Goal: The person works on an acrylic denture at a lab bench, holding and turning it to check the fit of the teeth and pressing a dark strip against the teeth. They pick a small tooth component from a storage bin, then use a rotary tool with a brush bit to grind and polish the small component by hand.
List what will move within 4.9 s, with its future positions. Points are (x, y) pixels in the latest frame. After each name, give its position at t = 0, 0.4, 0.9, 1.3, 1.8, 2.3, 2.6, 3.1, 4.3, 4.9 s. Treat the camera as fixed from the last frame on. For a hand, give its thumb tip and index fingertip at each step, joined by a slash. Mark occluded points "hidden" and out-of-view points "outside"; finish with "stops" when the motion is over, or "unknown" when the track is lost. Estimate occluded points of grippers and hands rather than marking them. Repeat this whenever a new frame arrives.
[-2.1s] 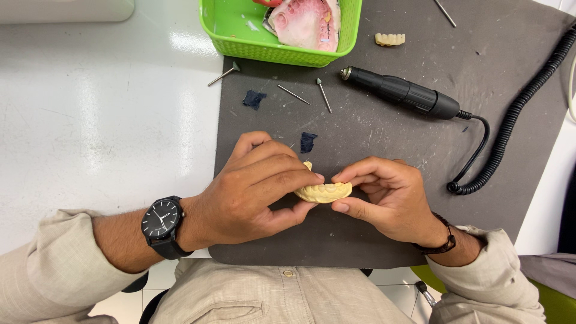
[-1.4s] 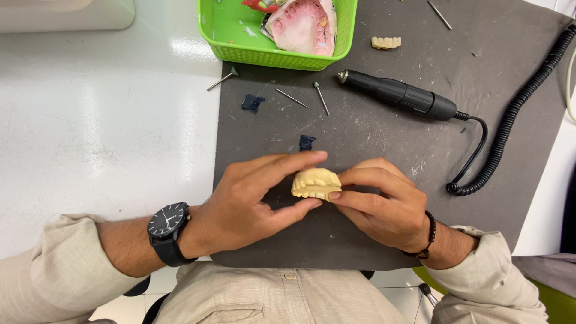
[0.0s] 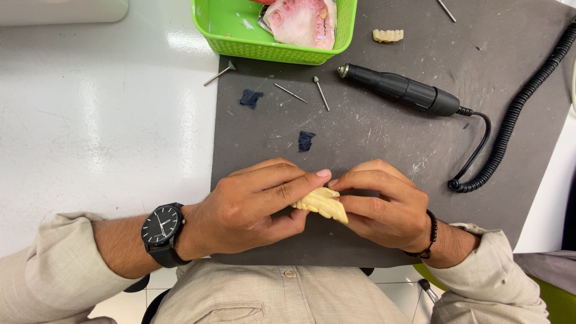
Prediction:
yellow dental arch model: (320, 202) (315, 178) (318, 195) (317, 163) (321, 178) (317, 178) (308, 176) (307, 181) (321, 194) (321, 194)
dark blue articulating paper strip: (306, 141) (306, 141) (306, 141) (306, 141) (306, 141) (306, 141) (306, 141) (307, 145) (332, 184) (315, 178)
left hand: (306, 208)/(328, 169) (310, 204)/(321, 151) (304, 215)/(314, 195) (313, 204)/(311, 131) (299, 205)/(329, 166) (293, 174)/(312, 136) (284, 152)/(295, 132) (302, 165)/(307, 135) (316, 179)/(318, 174) (305, 184)/(315, 134)
right hand: (326, 207)/(335, 197) (336, 197)/(341, 174) (337, 206)/(334, 183) (330, 197)/(347, 177) (339, 205)/(358, 186) (327, 184)/(336, 172) (325, 182)/(334, 173) (316, 182)/(320, 162) (333, 191)/(353, 163) (328, 195)/(339, 182)

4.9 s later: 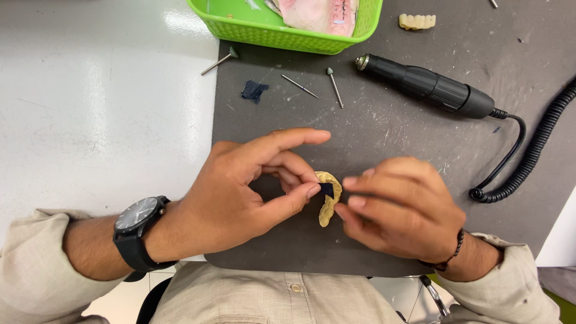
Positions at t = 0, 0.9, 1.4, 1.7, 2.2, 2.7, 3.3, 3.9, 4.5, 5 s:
yellow dental arch model: (329, 193) (320, 208) (325, 229) (325, 229) (319, 203) (317, 197) (317, 197) (317, 197) (312, 193) (310, 201)
dark blue articulating paper strip: (326, 189) (319, 177) (326, 200) (316, 189) (316, 191) (317, 188) (312, 188) (311, 188) (314, 187) (303, 186)
left hand: (312, 189)/(326, 133) (302, 176)/(309, 154) (315, 206)/(320, 182) (297, 210)/(298, 181) (310, 205)/(306, 175) (300, 206)/(297, 184) (306, 198)/(300, 193) (303, 199)/(299, 192) (305, 197)/(301, 189) (294, 200)/(290, 195)
right hand: (337, 201)/(351, 189) (318, 210)/(324, 182) (331, 187)/(336, 169) (329, 174)/(334, 161) (326, 175)/(327, 169) (329, 172)/(329, 168) (325, 179)/(326, 172) (323, 182)/(323, 169) (319, 198)/(327, 187) (314, 194)/(330, 193)

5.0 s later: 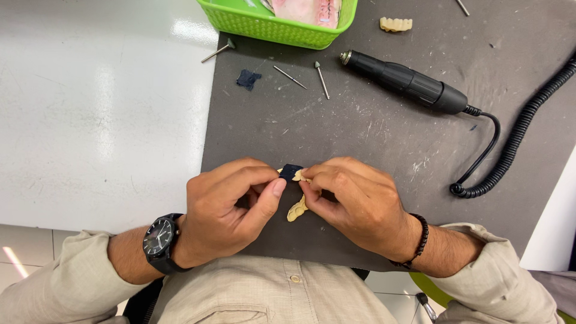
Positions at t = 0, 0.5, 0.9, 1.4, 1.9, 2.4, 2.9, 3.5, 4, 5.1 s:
yellow dental arch model: (298, 191) (289, 191) (289, 193) (290, 195) (292, 201) (292, 201) (300, 200) (295, 198) (298, 195) (306, 202)
dark blue articulating paper strip: (290, 172) (293, 217) (298, 222) (299, 224) (272, 158) (261, 148) stops
left hand: (283, 188)/(279, 184) (283, 219)/(265, 226) (294, 229)/(274, 234) (296, 233)/(276, 235) (269, 178)/(258, 161) (259, 173)/(262, 153) (292, 205)/(289, 184) (256, 182)/(262, 163) (282, 205)/(279, 181) (281, 208)/(281, 186)
right hand: (302, 185)/(316, 182) (296, 192)/(314, 191) (294, 192)/(316, 193) (296, 200)/(315, 195) (301, 199)/(305, 182) (297, 196)/(300, 182) (300, 190)/(300, 177) (298, 189)/(296, 177) (298, 190)/(298, 179) (321, 168)/(321, 156)

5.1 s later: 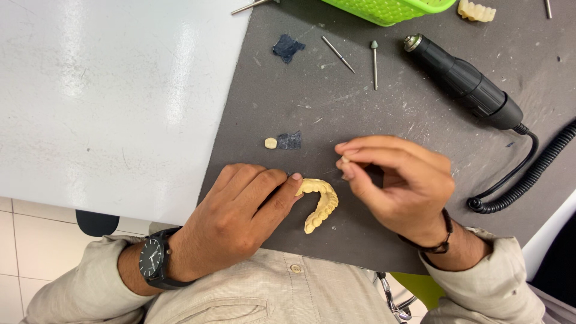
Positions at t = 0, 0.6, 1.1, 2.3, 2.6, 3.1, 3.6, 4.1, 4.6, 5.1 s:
yellow dental arch model: (321, 198) (312, 190) (317, 182) (321, 178) (327, 166) (350, 168) (342, 166) (342, 158) (348, 157) (344, 164)
tiny ivory tooth crown: (345, 159) (350, 142) hidden hidden hidden hidden hidden hidden hidden hidden
left hand: (293, 202)/(298, 179) (276, 193)/(272, 171) (297, 185)/(304, 163) (303, 192)/(302, 169) (323, 192)/(332, 153) (329, 187)/(371, 169) (314, 174)/(332, 160) (316, 171)/(336, 151) (321, 169)/(344, 141) (321, 175)/(340, 154)
right hand: (344, 164)/(349, 153) (352, 146)/(359, 131) (328, 170)/(334, 165) (336, 185)/(339, 152) (343, 176)/(357, 142) (365, 152)/(365, 133) (353, 181)/(385, 142) (341, 175)/(362, 144) (340, 176)/(360, 143) (331, 178)/(349, 154)

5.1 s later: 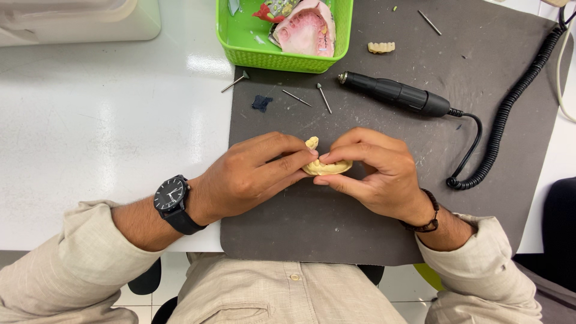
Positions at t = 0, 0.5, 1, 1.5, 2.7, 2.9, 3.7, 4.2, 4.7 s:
yellow dental arch model: (322, 165) (321, 160) (320, 179) (323, 177) (293, 123) (295, 125) (316, 132) (322, 107) (323, 136)
ivory molar crown: hidden hidden hidden hidden hidden hidden hidden (389, 80) (356, 124)
left hand: (307, 177)/(313, 155) (305, 178)/(313, 153) (304, 192)/(315, 172) (305, 193)/(318, 175) (281, 138)/(282, 119) (284, 139)/(285, 118) (294, 134)/(306, 127) (295, 114)/(305, 111) (301, 144)/(315, 134)
right hand: (319, 181)/(325, 157) (331, 173)/(335, 143) (329, 190)/(333, 162) (331, 195)/(338, 165) (291, 193)/(280, 181) (302, 173)/(299, 167) (398, 82)/(402, 70) (395, 80)/(394, 69) (360, 123)/(367, 108)

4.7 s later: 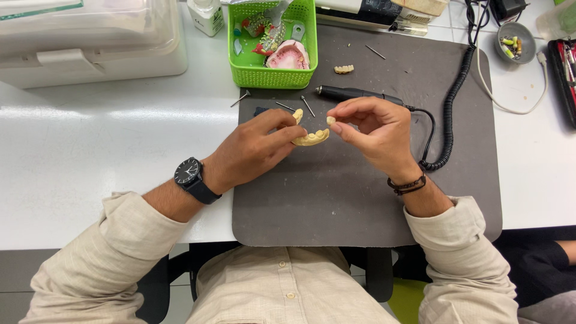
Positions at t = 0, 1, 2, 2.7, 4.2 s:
yellow dental arch model: (309, 134) (308, 150) (304, 150) (307, 150) (312, 159)
ivory molar crown: (331, 121) (315, 156) hidden hidden hidden
left hand: (293, 145)/(302, 131) (294, 161)/(300, 149) (296, 162)/(304, 149) (297, 165)/(297, 138) (302, 174)/(317, 154)
right hand: (336, 125)/(339, 112) (322, 163)/(320, 151) (318, 165)/(318, 153) (313, 168)/(311, 147) (320, 173)/(327, 146)

